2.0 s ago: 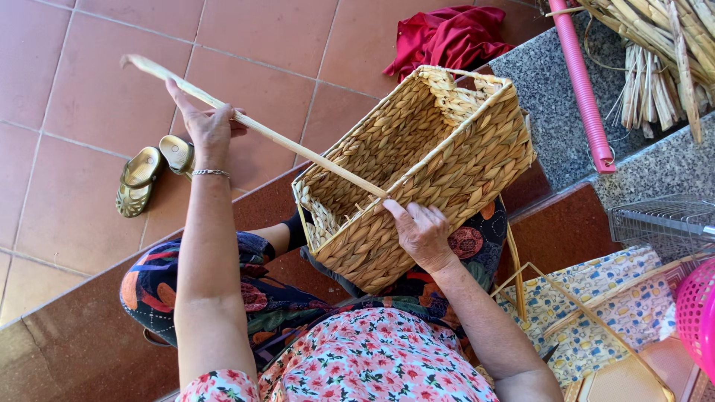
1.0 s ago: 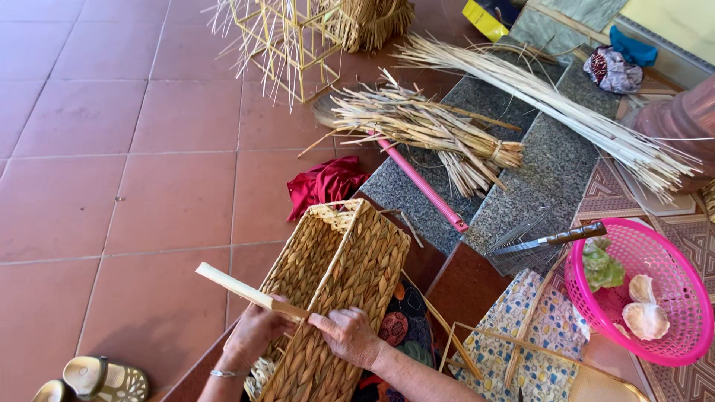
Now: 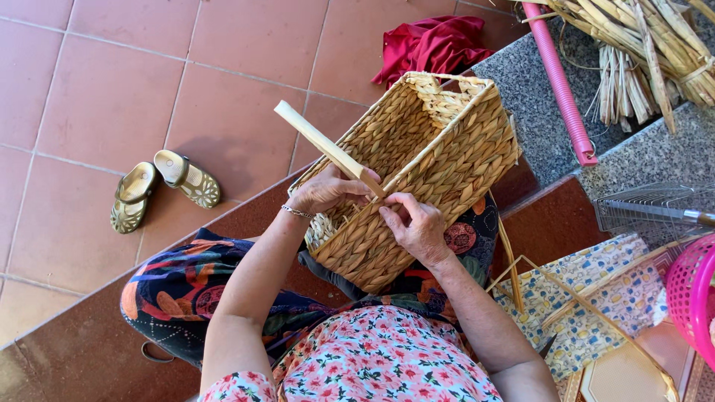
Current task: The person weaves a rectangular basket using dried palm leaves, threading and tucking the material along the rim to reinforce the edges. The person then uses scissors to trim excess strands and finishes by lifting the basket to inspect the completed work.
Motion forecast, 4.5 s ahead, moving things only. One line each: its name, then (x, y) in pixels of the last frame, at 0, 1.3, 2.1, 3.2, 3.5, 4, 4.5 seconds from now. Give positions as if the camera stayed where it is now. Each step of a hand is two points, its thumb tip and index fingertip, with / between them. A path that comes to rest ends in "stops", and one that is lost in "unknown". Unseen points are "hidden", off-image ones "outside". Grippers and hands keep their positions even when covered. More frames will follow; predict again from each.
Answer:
rectangular woven basket: (408, 179) (413, 161) (421, 139) (428, 136) (428, 139) stops
long dried palm leaf strip: (322, 143) (447, 270) (407, 194) (408, 185) (338, 120) (273, 112) (267, 124)
left hand: (364, 190)/(372, 177) (387, 174)/(384, 174) (404, 160)/(396, 157) (388, 126)/(391, 149) (308, 103)/(320, 106) (209, 76)/(182, 75) (189, 112)/(181, 104)
right hand: (378, 207)/(386, 199) (531, 361)/(513, 348) (405, 204)/(411, 211) (399, 148)/(401, 142) (402, 150)/(400, 150) (400, 155)/(404, 145) (405, 176)/(404, 152)

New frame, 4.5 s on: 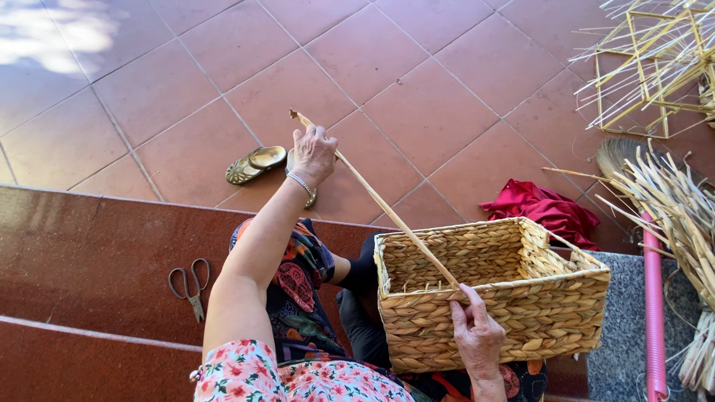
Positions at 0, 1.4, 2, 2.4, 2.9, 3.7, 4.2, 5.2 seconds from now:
rectangular woven basket: (492, 295) (481, 306) (481, 305) (478, 309) (473, 313) (478, 305) (465, 318) (489, 287)
long dried palm leaf strip: (374, 195) (442, 230) (427, 230) (424, 303) outside (410, 372) (376, 366) (383, 199)
left hand: (332, 155)/(331, 148) (431, 308)/(435, 298) (428, 307)/(433, 300) (433, 308)/(435, 305) (424, 317)/(427, 306) (424, 311)/(418, 305) (419, 329)/(417, 317) (373, 157)/(360, 151)
right hand: (453, 304)/(464, 285) (435, 323)/(440, 316) (429, 317)/(439, 316) (438, 395)/(442, 399) outside (407, 354)/(411, 373) (376, 367)/(385, 378) (443, 297)/(458, 276)

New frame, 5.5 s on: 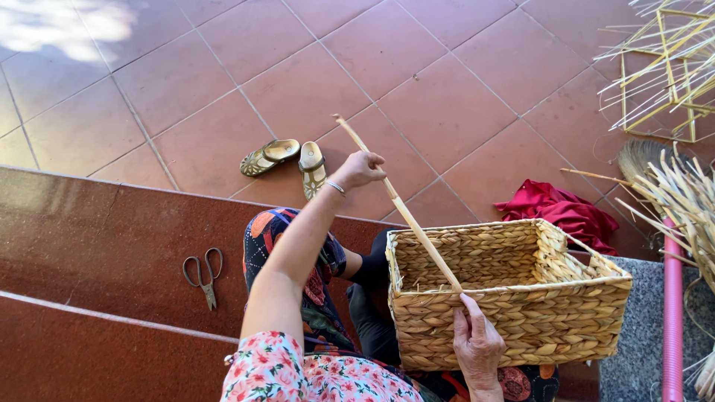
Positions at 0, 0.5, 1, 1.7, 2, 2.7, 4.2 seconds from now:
rectangular woven basket: (507, 295) (504, 308) (505, 311) (504, 314) (502, 314) (500, 318) (497, 320)
long dried palm leaf strip: (398, 201) (399, 216) (415, 235) (425, 240) (434, 240) outside (408, 388)
left hand: (385, 175)/(386, 146) (377, 179)/(382, 208) (434, 297)/(436, 294) (439, 309)/(440, 307) (439, 310)/(437, 313) (439, 318)/(444, 315) (427, 331)/(427, 324)
right hand: (457, 311)/(466, 294) (448, 328)/(454, 316) (441, 337)/(445, 319) (434, 334)/(445, 330) (435, 325)/(443, 327) outside (404, 374)/(407, 389)

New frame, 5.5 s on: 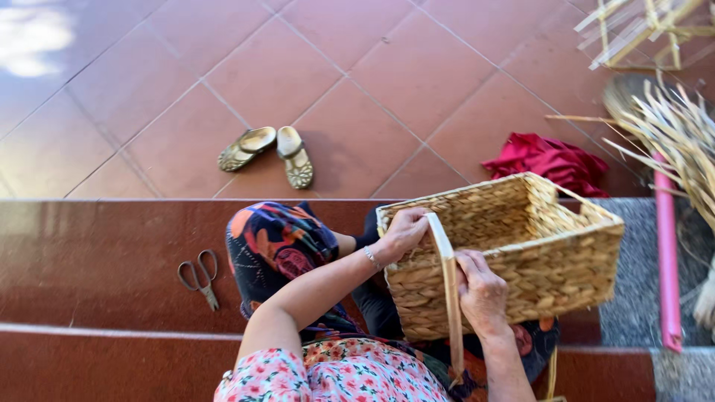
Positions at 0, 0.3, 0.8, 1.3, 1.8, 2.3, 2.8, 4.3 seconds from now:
rectangular woven basket: (500, 255) (500, 253) (498, 257) (497, 253) (500, 249) (495, 236) (488, 228) (501, 263)
long dried palm leaf strip: (450, 285) (423, 152) (400, 171) (391, 170) (423, 186) (444, 172) (442, 170) (410, 223)
left hand: (434, 216)/(438, 222) (418, 161)/(419, 165) (397, 136)/(385, 112) (364, 118)/(354, 123) (430, 249)/(431, 242) (443, 233)/(447, 229) (444, 236)/(448, 233) (428, 274)/(434, 268)
right hand: (454, 265)/(454, 253) (447, 261)/(452, 257) (441, 264)/(449, 255) (438, 260)/(445, 255) (442, 260)/(456, 260) (439, 254)/(450, 250) (438, 260)/(446, 249) (431, 291)/(437, 283)

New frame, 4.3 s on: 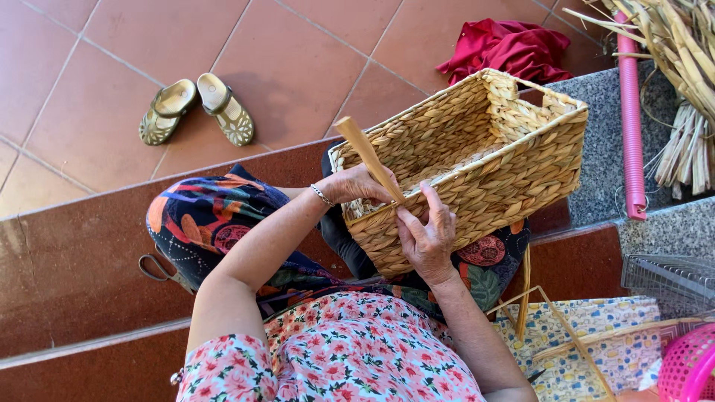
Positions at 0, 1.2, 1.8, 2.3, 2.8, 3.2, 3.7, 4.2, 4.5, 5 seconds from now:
long dried palm leaf strip: (363, 151) (406, 214) (429, 271) (441, 290) (403, 262) (407, 251) (404, 229) (407, 226) (415, 274) (397, 256)
left hand: (393, 200)/(398, 191) (403, 212)/(406, 195) (393, 213)/(404, 183) (397, 209)/(404, 198) (405, 212)/(394, 210) (390, 197)/(390, 199) (384, 218)/(390, 208) (378, 206)/(385, 197) (391, 217)/(392, 198) (394, 217)/(402, 198)
right hand: (397, 217)/(401, 207) (433, 292)/(441, 292) (473, 358)/(478, 363) (484, 347)/(490, 332) (392, 258)/(406, 268) (402, 257)/(420, 240) (405, 236)/(389, 216) (397, 234)/(390, 214) (406, 242)/(411, 245) (394, 258)/(397, 261)

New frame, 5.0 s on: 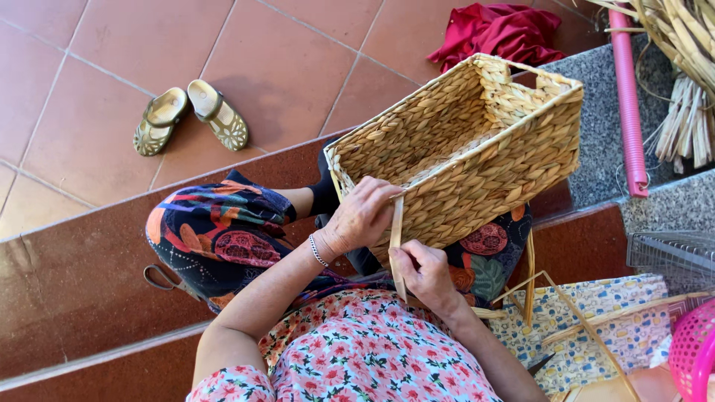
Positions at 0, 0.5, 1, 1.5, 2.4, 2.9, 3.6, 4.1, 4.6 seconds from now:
long dried palm leaf strip: (397, 248) (386, 200) (303, 120) (296, 136) (329, 173) (322, 175) (370, 184) (429, 285) (433, 291)
left hand: (390, 209)/(397, 189) (358, 159)/(369, 160) (294, 111)/(249, 85) (264, 116)/(260, 104) (383, 212)/(383, 199) (382, 205)/(386, 200) (386, 208)/(392, 203) (383, 216)/(391, 210) (390, 219)/(384, 205)
right hand: (394, 250)/(396, 252) (408, 195)/(407, 178) (408, 221)/(397, 204) (414, 233)/(390, 216) (403, 235)/(389, 217) (382, 224)/(397, 218) (416, 252)/(421, 256) (487, 371)/(491, 379) (417, 268)/(417, 251)

